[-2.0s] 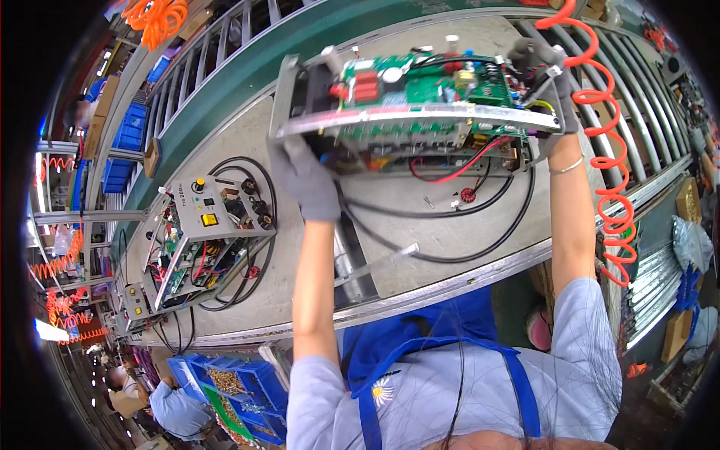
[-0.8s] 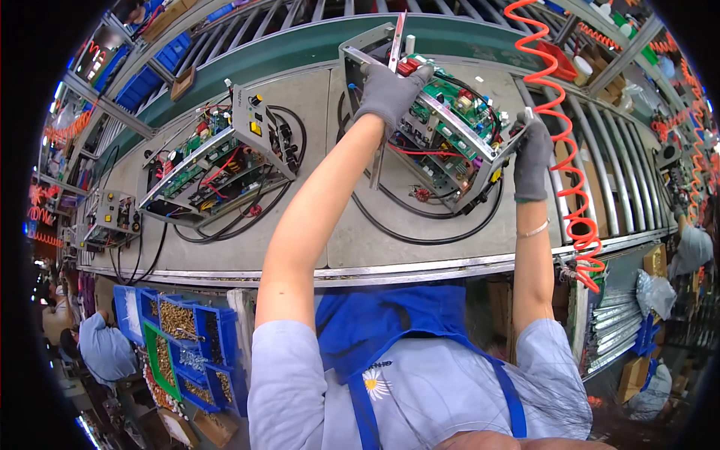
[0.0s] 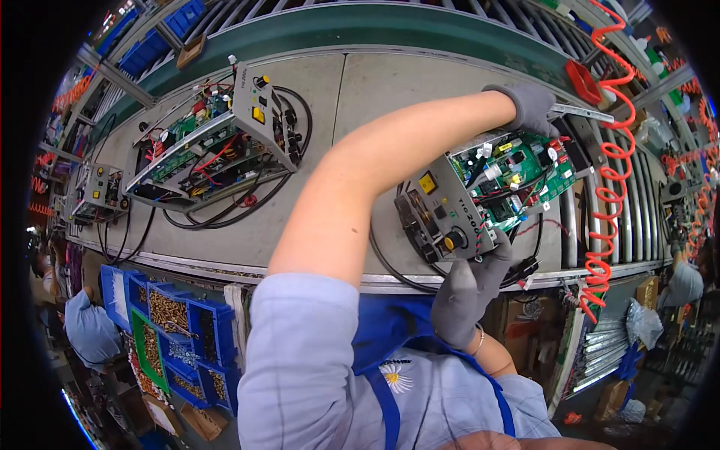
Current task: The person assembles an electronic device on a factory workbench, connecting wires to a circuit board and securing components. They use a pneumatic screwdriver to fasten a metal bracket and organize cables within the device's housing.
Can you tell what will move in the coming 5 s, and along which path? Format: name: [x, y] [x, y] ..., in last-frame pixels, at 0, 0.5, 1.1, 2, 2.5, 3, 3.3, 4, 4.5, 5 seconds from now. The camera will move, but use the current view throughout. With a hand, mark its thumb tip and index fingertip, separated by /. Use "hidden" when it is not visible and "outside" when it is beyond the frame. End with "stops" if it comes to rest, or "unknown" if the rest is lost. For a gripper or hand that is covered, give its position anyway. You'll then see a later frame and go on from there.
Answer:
open metal device chassis with green circuit board: [495, 186] [499, 180] [463, 151] [463, 168] stops
long silver metal bracket strip: [546, 107] [415, 225] [366, 127] [324, 283] [357, 239] stops
black power cord with plug: [433, 287] [433, 287] [433, 287] [425, 265] [438, 270] [451, 274] [444, 266] stops
red and black twisted wire: [546, 223] [546, 223] [546, 223] [546, 223] [546, 223] [417, 249] [421, 275] [489, 240] [523, 215] [523, 223]
left hand: [552, 133]/[541, 111] [427, 253]/[400, 188] [368, 161]/[369, 122] [350, 278]/[341, 258] [378, 237]/[376, 218] [400, 219]/[413, 225] [393, 336]/[393, 335] [449, 263]/[447, 241] [453, 269]/[459, 275] [399, 244]/[410, 243]
right hand: [461, 265]/[490, 225] [597, 181]/[597, 171] [561, 191]/[563, 187] [426, 239]/[440, 233] [448, 251]/[432, 240] [459, 244]/[455, 236] [439, 288]/[457, 243] [473, 273]/[476, 256] [544, 172]/[543, 172] [545, 168]/[550, 171]

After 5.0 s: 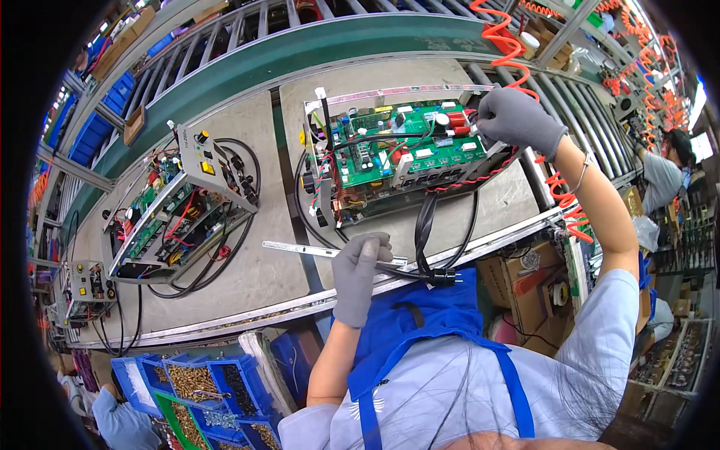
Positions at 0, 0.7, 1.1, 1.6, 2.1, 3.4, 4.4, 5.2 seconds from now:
red and black twisted wire: [481, 179] [479, 179] [485, 185] [475, 192] stops
black sleeved wire with white connector: [377, 136] [377, 136] [377, 136] [326, 115] [288, 101] [372, 93] stops
left hand: [373, 240]/[384, 236] [370, 237]/[383, 239] [376, 239]/[387, 237] [388, 152]/[407, 122] [294, 76]/[291, 74] [292, 105]/[274, 79] [353, 165]/[360, 142] [343, 139]/[343, 131]
right hand: [484, 122]/[489, 123] [486, 124]/[491, 123] [479, 127]/[484, 127] [471, 126]/[468, 108] [421, 128]/[410, 112] [346, 237]/[341, 237] [379, 162]/[369, 144] [382, 151]/[380, 137]

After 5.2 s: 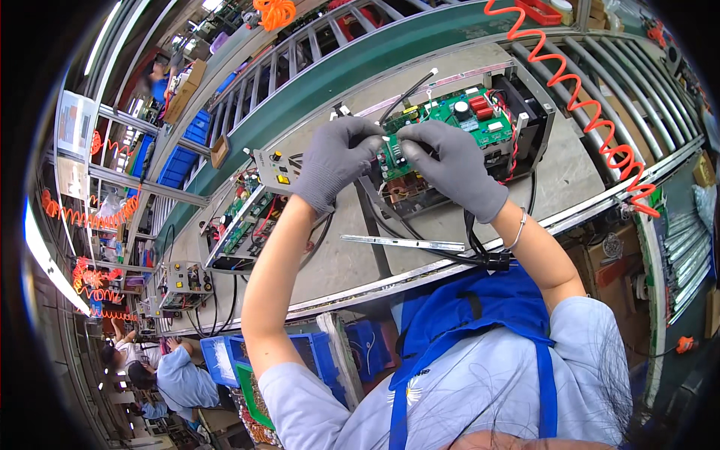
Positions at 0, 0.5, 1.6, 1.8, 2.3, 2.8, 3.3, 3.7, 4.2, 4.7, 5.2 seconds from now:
black sleeved wire with white connector: [403, 97] [403, 97] [403, 97] [403, 97] [403, 97] [391, 112] [358, 131] [386, 162] [386, 187] [410, 236] [423, 222]
left hand: [376, 143]/[377, 136] [368, 146]/[368, 141] [375, 176]/[375, 171] [376, 179]/[377, 174] [336, 154]/[325, 139] [411, 211]/[389, 190] [424, 191]/[395, 161] [395, 192]/[404, 181] [401, 213]/[408, 211] [415, 260]/[415, 260] [314, 159]/[318, 146]
right hand: [405, 147]/[404, 135] [438, 143]/[440, 118] [438, 146]/[440, 122] [437, 147]/[439, 123] [440, 144]/[440, 121] [428, 93]/[413, 85] [385, 132]/[406, 133] [370, 154]/[379, 155] [365, 150]/[366, 138] [408, 228]/[411, 224] [432, 233]/[430, 226]

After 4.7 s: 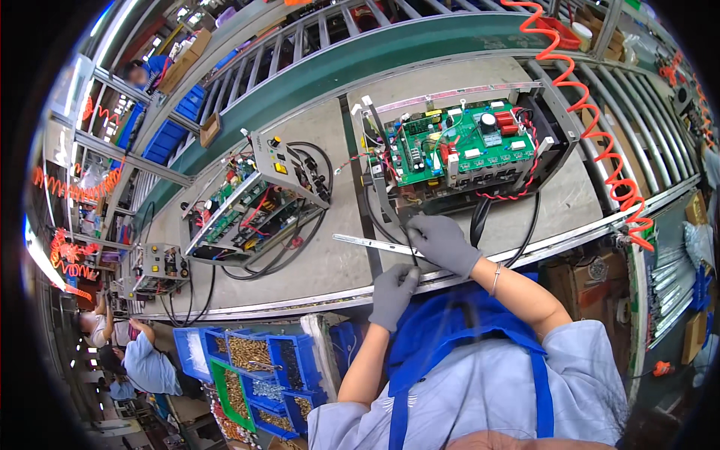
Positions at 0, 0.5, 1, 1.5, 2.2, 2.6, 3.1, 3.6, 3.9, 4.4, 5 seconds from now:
black sleeved wire with white connector: [409, 242] [430, 230] stops
left hand: [412, 267]/[410, 267] [324, 150]/[328, 136] [395, 145]/[398, 125] [377, 117]/[377, 107] [384, 139]/[384, 127] [377, 157]/[382, 151] [377, 155]/[373, 151] [381, 158]/[377, 153] [378, 134]/[374, 128] [369, 109]/[359, 108] [390, 142]/[402, 133]
right hand: [410, 234]/[412, 230] [439, 244]/[437, 235] [453, 250]/[450, 241] [452, 170]/[449, 157] [399, 125]/[393, 113] [436, 116]/[436, 99] [437, 112]/[440, 98] [435, 114]/[438, 101] stops

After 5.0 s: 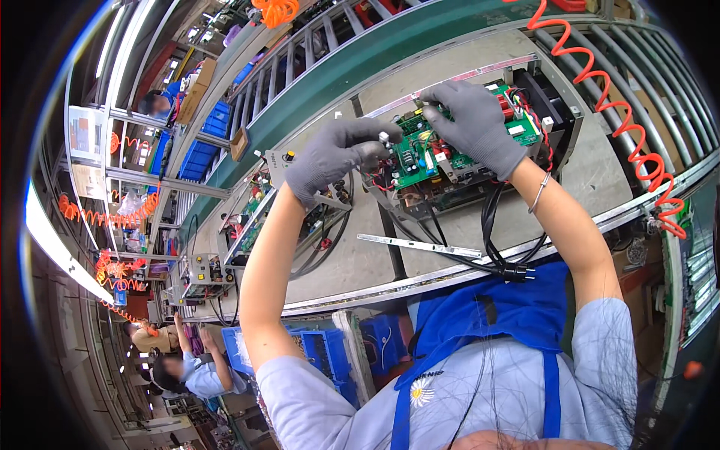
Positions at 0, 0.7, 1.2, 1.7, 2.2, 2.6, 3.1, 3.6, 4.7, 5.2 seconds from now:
left hand: [380, 148]/[393, 137] [376, 176]/[390, 174] [387, 182]/[389, 171] [381, 173]/[385, 164] [383, 170]/[380, 162] [381, 177]/[382, 167] [388, 173]/[382, 165] [372, 146]/[369, 130] [369, 127]/[372, 120] [377, 140]/[379, 136]

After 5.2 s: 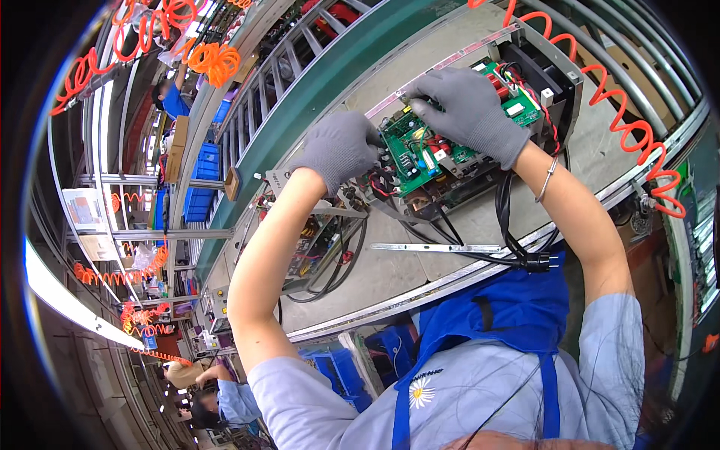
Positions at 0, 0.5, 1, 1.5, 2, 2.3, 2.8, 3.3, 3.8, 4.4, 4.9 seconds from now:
left hand: [368, 151]/[370, 145] [369, 154]/[368, 149] [370, 156]/[366, 153] [372, 158]/[367, 154] [377, 158]/[372, 154] [379, 153]/[376, 147] [335, 201]/[336, 192] [349, 169]/[343, 156] [352, 125]/[355, 114] [368, 136]/[369, 140] [370, 151]/[367, 151]

